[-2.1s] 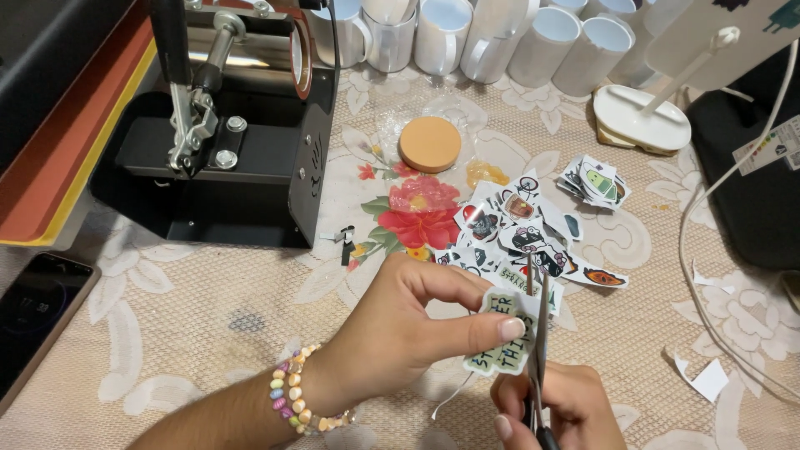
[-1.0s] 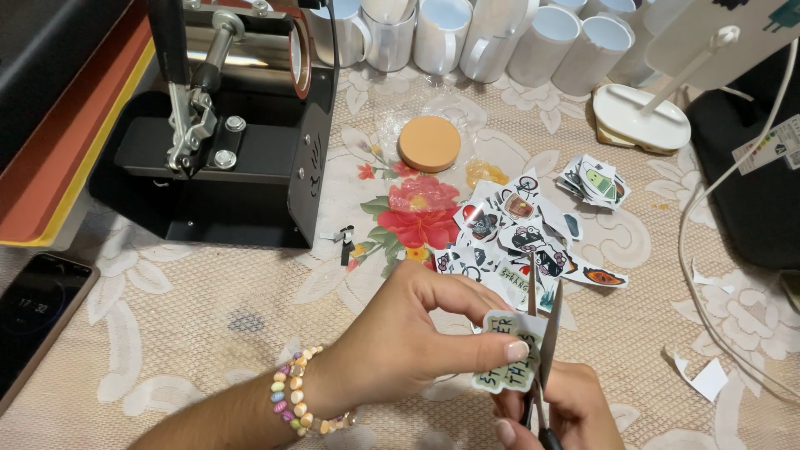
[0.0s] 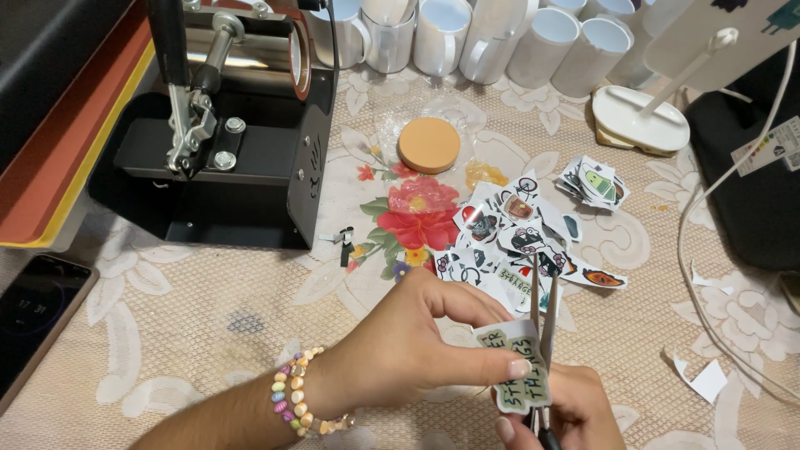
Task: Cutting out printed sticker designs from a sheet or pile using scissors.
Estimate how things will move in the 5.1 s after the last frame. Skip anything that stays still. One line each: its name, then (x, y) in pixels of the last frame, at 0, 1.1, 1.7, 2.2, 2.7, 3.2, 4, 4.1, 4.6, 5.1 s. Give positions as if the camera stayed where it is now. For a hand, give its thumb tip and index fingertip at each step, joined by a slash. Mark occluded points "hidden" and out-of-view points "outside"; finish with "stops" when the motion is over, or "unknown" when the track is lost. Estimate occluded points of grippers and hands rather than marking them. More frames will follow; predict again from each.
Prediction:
black-handled scissors: (542, 390) (534, 382) (525, 383) (526, 388) (519, 392) (519, 395) (523, 392) (522, 392) (526, 391) (540, 392)
green Stranger Things sticker: (515, 365) (498, 326) (489, 324) (494, 348) (483, 357) (483, 361) (482, 365) (481, 365) (486, 365) (510, 379)
left hand: (524, 372)/(521, 357) (508, 325)/(503, 321) (505, 323)/(503, 318) (508, 352)/(503, 343) (499, 362)/(488, 355) (499, 369)/(496, 360) (504, 349)/(498, 353) (505, 348)/(498, 352) (507, 352)/(505, 350) (508, 365)/(505, 360)
right hand: (495, 412)/(518, 428) (488, 412)/(518, 430) (480, 415)/(514, 436) (481, 423)/(516, 435) (476, 433)/(520, 443) (475, 436)/(519, 441) (478, 435)/(519, 439) (477, 435)/(521, 439) (484, 434)/(521, 438) (496, 426)/(516, 436)

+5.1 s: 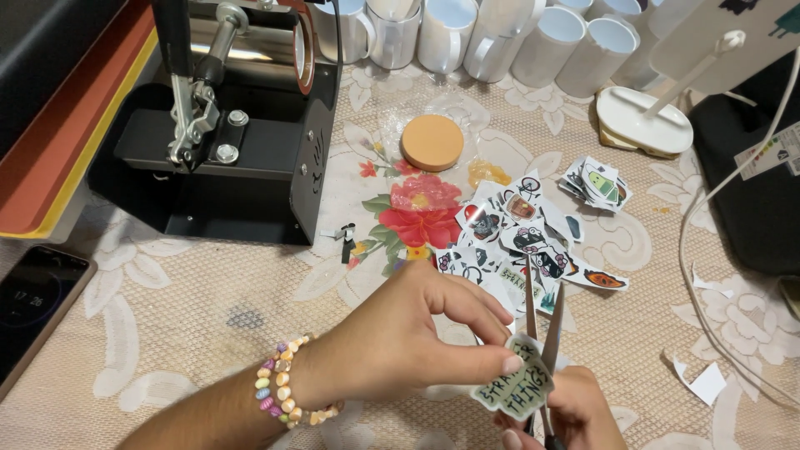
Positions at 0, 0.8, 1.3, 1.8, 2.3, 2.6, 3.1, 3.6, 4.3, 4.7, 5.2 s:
green Stranger Things sticker: (515, 379) (522, 381) (504, 358) (486, 348) (494, 340) (497, 356) (498, 354) (508, 368) (486, 339) (491, 354) (501, 373)
left hand: (514, 365)/(510, 359) (518, 367)/(509, 357) (512, 341)/(506, 341) (508, 327)/(497, 333) (523, 334)/(521, 328) (523, 346)/(519, 350) (524, 345)/(520, 352) (527, 360)/(527, 353) (520, 339)/(517, 336) (522, 357)/(515, 353) (523, 367)/(516, 362)
right hand: (498, 426)/(518, 436) (503, 420)/(506, 419) (497, 421)/(528, 436) (482, 417)/(522, 441) (496, 418)/(527, 436) (496, 426)/(527, 434) (494, 426)/(525, 434) (499, 417)/(527, 432) (492, 420)/(523, 439) stops

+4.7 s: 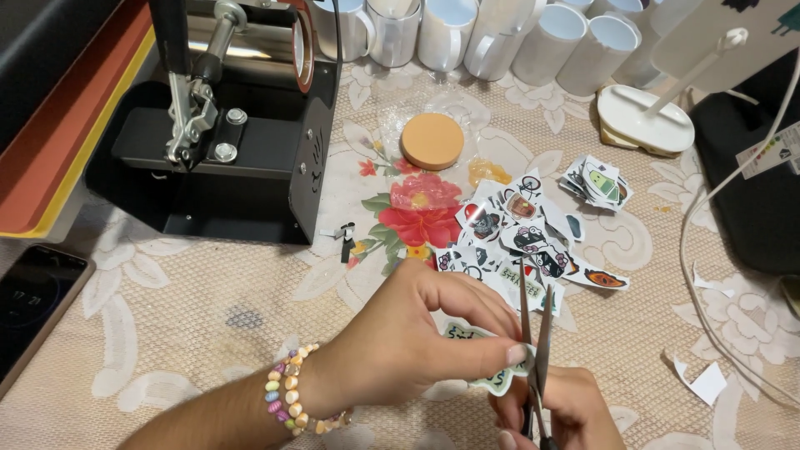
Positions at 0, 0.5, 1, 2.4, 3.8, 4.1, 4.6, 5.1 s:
black-handled scissors: (535, 389) (540, 388) (540, 385) (669, 391) (472, 419) stops
green Stranger Things sticker: (490, 356) (500, 374) (492, 359) (499, 298) (460, 311) (460, 330) (451, 345) (454, 349)
left hand: (521, 359)/(515, 354) (523, 369)/(515, 364) (521, 357)/(517, 353) (505, 306)/(508, 286) (437, 306)/(439, 313) (433, 324)/(434, 330) (435, 331)/(435, 342) (405, 299)/(428, 324)
right hand: (490, 429)/(525, 437) (490, 423)/(526, 439) (493, 423)/(528, 438) (635, 449)/outside (488, 397)/(478, 382) (479, 333)/(479, 345) (489, 332)/(483, 371) (491, 352)/(484, 372)

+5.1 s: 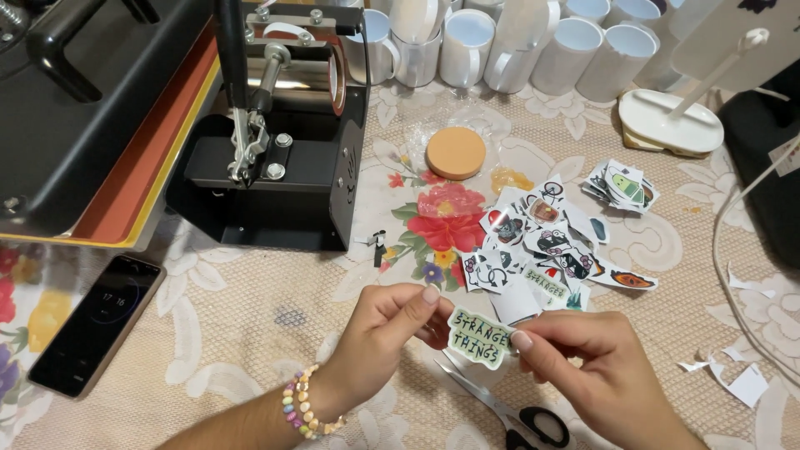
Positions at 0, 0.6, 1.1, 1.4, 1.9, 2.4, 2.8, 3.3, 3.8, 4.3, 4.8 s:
green Stranger Things sticker: (481, 337) (488, 332) (497, 327) (495, 327) (494, 329) (540, 270) (516, 254) (504, 238) (492, 247) (487, 225) hidden
left hand: (436, 292)/(457, 316) (426, 248)/(433, 246) (453, 247)/(440, 243) (459, 263)/(448, 248) (430, 251)/(441, 255) (431, 233)/(439, 233) (453, 216)/(459, 222) (460, 222)/(455, 228) (446, 211)/(451, 222) (449, 209)/(465, 194) (446, 210)/(465, 188)
right hand: (516, 340)/(511, 360) (526, 339)/(519, 346) (535, 329)/(528, 350) (530, 331)/(525, 351) (532, 334)/(525, 350) (571, 272)/(573, 260) (543, 261)/(530, 257) (523, 265)/(515, 250) (511, 270)/(501, 255) (496, 260)/(490, 236) (463, 225)/(448, 199)

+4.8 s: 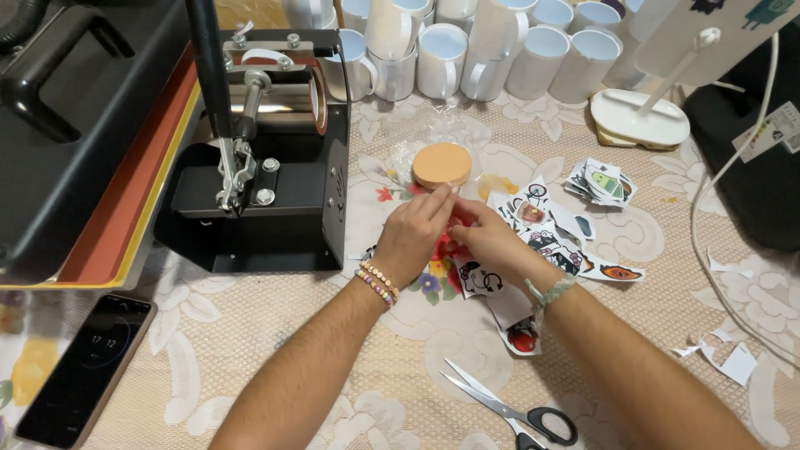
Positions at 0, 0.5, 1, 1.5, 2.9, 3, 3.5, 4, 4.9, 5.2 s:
left hand: (436, 217)/(452, 194) (429, 207)/(451, 185) (470, 233)/(463, 229) (454, 236)/(451, 216) (436, 219)/(434, 220) (438, 221)/(434, 218) (434, 209)/(441, 201) (430, 215)/(448, 194) (483, 259)/(457, 250) (489, 296)/(484, 262)
right hand: (453, 230)/(436, 206) (444, 197)/(424, 180) (528, 303)/(516, 284) (528, 317)/(497, 292) (469, 212)/(459, 206) (477, 221)/(468, 224) (457, 223)/(449, 221) (435, 209)/(419, 187) (512, 374)/(484, 344) (549, 443)/(515, 408)

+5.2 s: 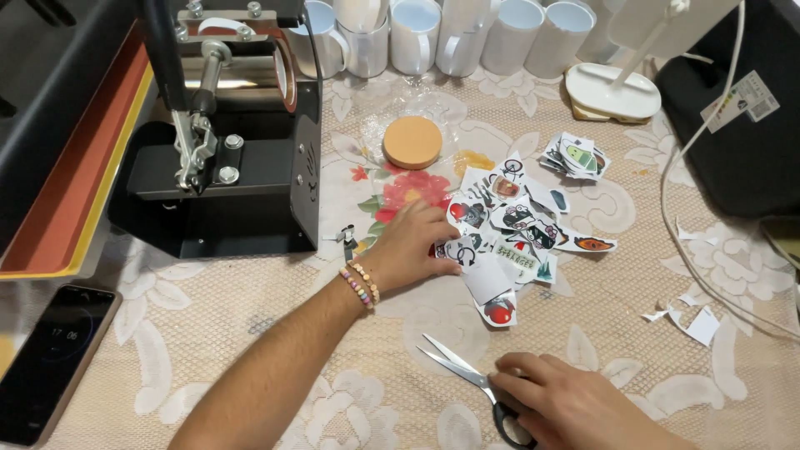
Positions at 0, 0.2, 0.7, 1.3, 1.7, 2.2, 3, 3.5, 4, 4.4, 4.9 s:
black-handled scissors: (484, 381) (486, 384) (551, 373) (591, 287) (527, 348) (534, 347) (535, 342) (535, 344) (535, 344) (528, 349) (522, 353)
white sticker with circular arrows: (460, 254) (457, 255) (483, 253) (529, 295) (519, 305) (524, 314) (524, 308) (521, 310) (521, 312) (509, 317) (503, 319)
left hand: (461, 274)/(456, 241) (462, 262)/(451, 250) (487, 255)/(491, 247) (535, 301)/(531, 300) (521, 304)/(502, 314) (525, 313)/(512, 321) (523, 309)/(512, 315) (527, 309)/(502, 325) (526, 315)/(503, 327) (515, 316)/(493, 323) (509, 322)/(484, 326)
right hand: (520, 413)/(488, 382) (520, 422)/(496, 383) (513, 399)/(527, 360) (528, 316)/(561, 307) (488, 379)/(501, 359) (499, 371)/(534, 331) (499, 365)/(514, 322) (500, 360)/(503, 348) (502, 368)/(532, 321) (495, 364)/(497, 349) (502, 375)/(520, 333)

